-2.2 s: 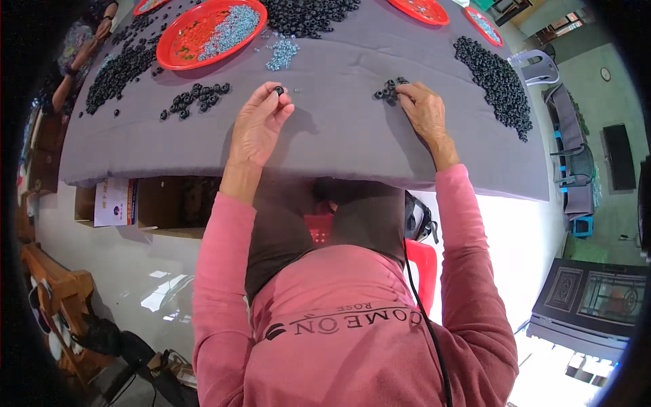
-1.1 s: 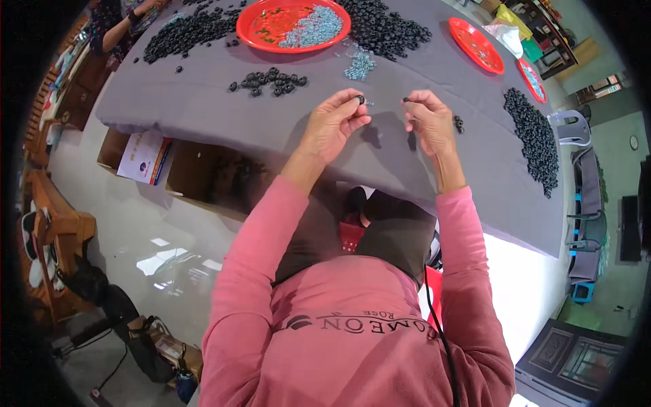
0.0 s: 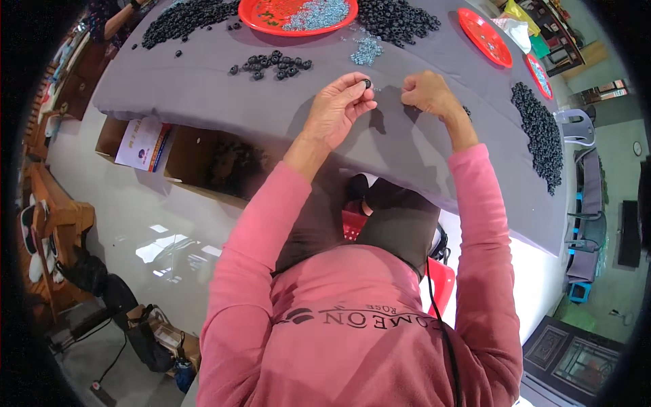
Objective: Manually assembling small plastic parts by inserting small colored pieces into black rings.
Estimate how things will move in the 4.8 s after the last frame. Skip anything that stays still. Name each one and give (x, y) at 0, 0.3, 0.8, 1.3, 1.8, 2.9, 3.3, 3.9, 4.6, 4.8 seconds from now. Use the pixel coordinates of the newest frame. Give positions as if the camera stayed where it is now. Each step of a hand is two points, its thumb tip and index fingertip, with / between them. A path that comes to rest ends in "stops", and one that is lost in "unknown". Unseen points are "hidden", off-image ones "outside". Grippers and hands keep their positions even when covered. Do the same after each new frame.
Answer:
small black plastic cap: (399, 83) (394, 82) (373, 82) (373, 84) (370, 84) (374, 79) (373, 77) (375, 80) stops
right hand: (403, 98)/(410, 96) (398, 79)/(390, 80) (380, 78)/(375, 74) (377, 79)/(373, 76) (370, 76)/(373, 74) (396, 68)/(378, 92) (386, 67)/(367, 91) (384, 73)/(380, 71) (374, 82)/(370, 79) (373, 77)/(370, 72)

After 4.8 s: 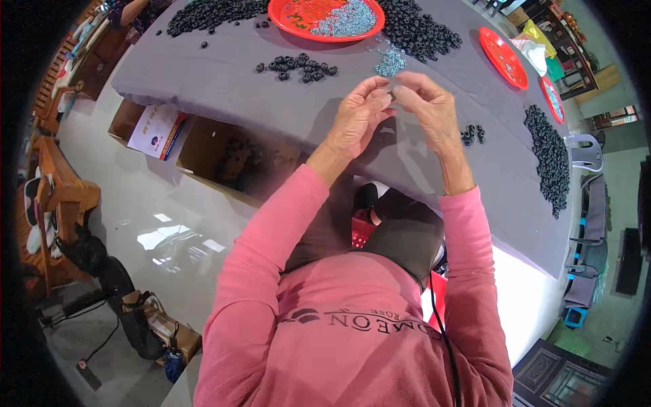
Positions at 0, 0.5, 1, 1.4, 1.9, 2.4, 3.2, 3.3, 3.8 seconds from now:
black plastic ring: (392, 97) (395, 95) (396, 102) (401, 107) (291, 65) hidden hidden hidden hidden
small black plastic cap: (394, 96) (398, 92) (397, 100) (402, 106) (293, 64) hidden hidden hidden hidden
black plastic ring: hidden hidden hidden hidden hidden hidden (467, 137) (458, 134) (411, 122)
left hand: (388, 94)/(388, 81) (389, 98)/(386, 79) (394, 101)/(393, 82) (404, 112)/(404, 91) (302, 65)/(301, 47) (301, 69)/(302, 51) (395, 121)/(399, 109) (398, 121)/(402, 110) (411, 131)/(415, 116)
right hand: (396, 90)/(393, 84) (412, 85)/(385, 109) (406, 96)/(399, 99) (410, 103)/(405, 109) (444, 142)/(437, 148) (487, 166)/(486, 165) (467, 142)/(474, 138) (472, 143)/(476, 138) (421, 118)/(416, 112)

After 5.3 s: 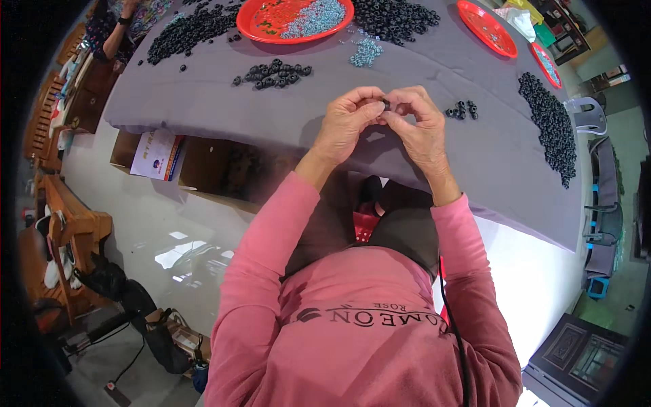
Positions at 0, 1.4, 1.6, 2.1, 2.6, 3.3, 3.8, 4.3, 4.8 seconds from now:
black plastic ring: (386, 105) (360, 87) (363, 87) hidden hidden (355, 88) stops
left hand: (379, 103)/(384, 92) (354, 89)/(358, 81) (357, 89)/(361, 82) (361, 91)/(365, 84) (345, 87)/(350, 80) (348, 90)/(350, 84) stops
right hand: (389, 113)/(391, 99) (385, 90)/(386, 85) (382, 85)/(380, 81) (374, 88)/(373, 82) (353, 88)/(351, 85) (421, 69)/(421, 66) (403, 33)/(404, 28) (396, 32)/(396, 29) (401, 38)/(404, 37)

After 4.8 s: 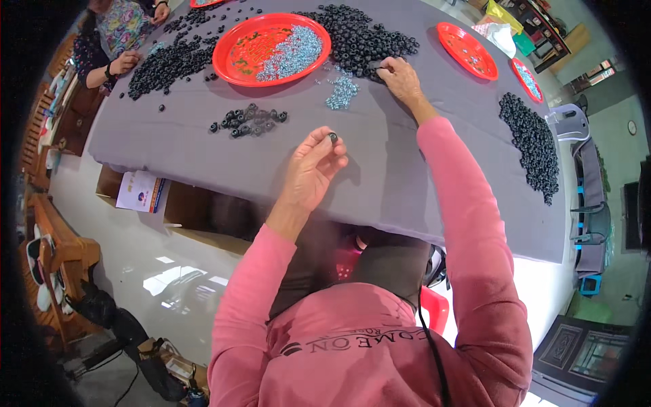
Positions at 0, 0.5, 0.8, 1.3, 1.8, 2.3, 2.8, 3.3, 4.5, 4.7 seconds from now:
black plastic ring: (333, 136) (336, 131) (341, 132) (339, 126) (338, 126) (328, 116) (340, 126) (341, 129) (352, 139) (358, 141)
small black plastic cap: hidden hidden hidden hidden hidden hidden hidden hidden (402, 132) (385, 138)
handful of black plastic parts: (387, 70) (404, 102) (410, 122) (412, 114) stops
left hand: (328, 141)/(330, 132) (331, 134)/(333, 126) (337, 133)/(337, 128) (335, 127)/(335, 122) (334, 128)/(334, 125) (326, 116)/(327, 113) (336, 127)/(338, 122) (335, 129)/(337, 124) (346, 138)/(350, 132) (351, 142)/(356, 136)
right hand: (379, 69)/(382, 68) (401, 102)/(405, 99) (404, 115)/(409, 115) (426, 105)/(428, 104) (453, 194)/(450, 193) (446, 272)/(440, 263) (440, 216)/(436, 217) (445, 150)/(444, 146) (404, 136)/(401, 129) (388, 143)/(383, 134)

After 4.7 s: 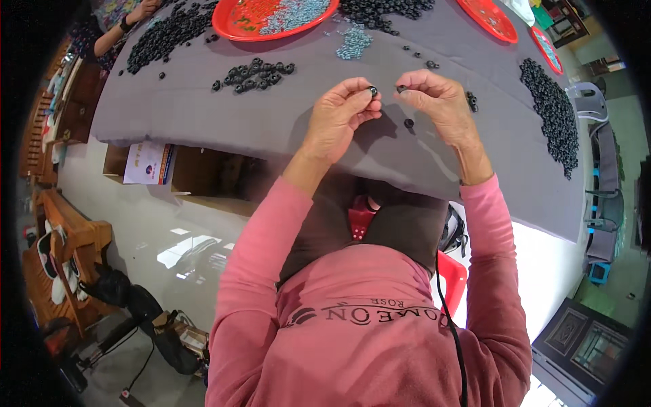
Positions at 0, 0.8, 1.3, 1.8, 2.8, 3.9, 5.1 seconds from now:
black plastic ring: (372, 91) (374, 91) (373, 91) (367, 96) (350, 93) (347, 95) (365, 94)
small black plastic cap: (402, 89) (394, 87) (394, 76) (383, 76) hidden (395, 66) (406, 71)
left hand: (364, 92)/(369, 86) (367, 93)/(372, 85) (365, 92)/(370, 86) (359, 97)/(365, 89) (346, 94)/(350, 85) (345, 96)/(347, 90) (359, 95)/(365, 89)
right hand: (405, 93)/(399, 85) (399, 91)/(393, 85) (394, 80)/(392, 75) (387, 82)/(382, 75) (393, 70)/(383, 66) (395, 71)/(394, 68) (409, 75)/(408, 66)

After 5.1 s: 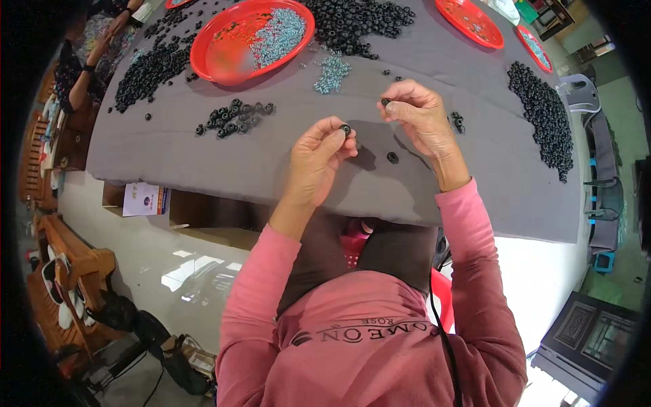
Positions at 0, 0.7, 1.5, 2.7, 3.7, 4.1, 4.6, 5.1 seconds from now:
black plastic ring: (346, 129) (348, 129) (351, 127) (349, 119) (348, 119) (349, 121) (346, 120) (247, 98)
small black plastic cap: (386, 102) (378, 110) (355, 125) (351, 118) (351, 114) (352, 118) (348, 117) (251, 95)
left hand: (340, 131)/(345, 124) (342, 132)/(347, 123) (343, 130)/(346, 121) (343, 123)/(345, 115) (344, 123)/(347, 113) (344, 125)/(348, 113) (343, 122)/(346, 112) (250, 101)/(247, 91)
right hand: (389, 106)/(387, 95) (382, 117)/(381, 105) (364, 127)/(361, 120) (362, 119)/(357, 110) (369, 99)/(347, 134) (359, 112)/(357, 124) (356, 107)/(352, 127) (436, 138)/(432, 141)

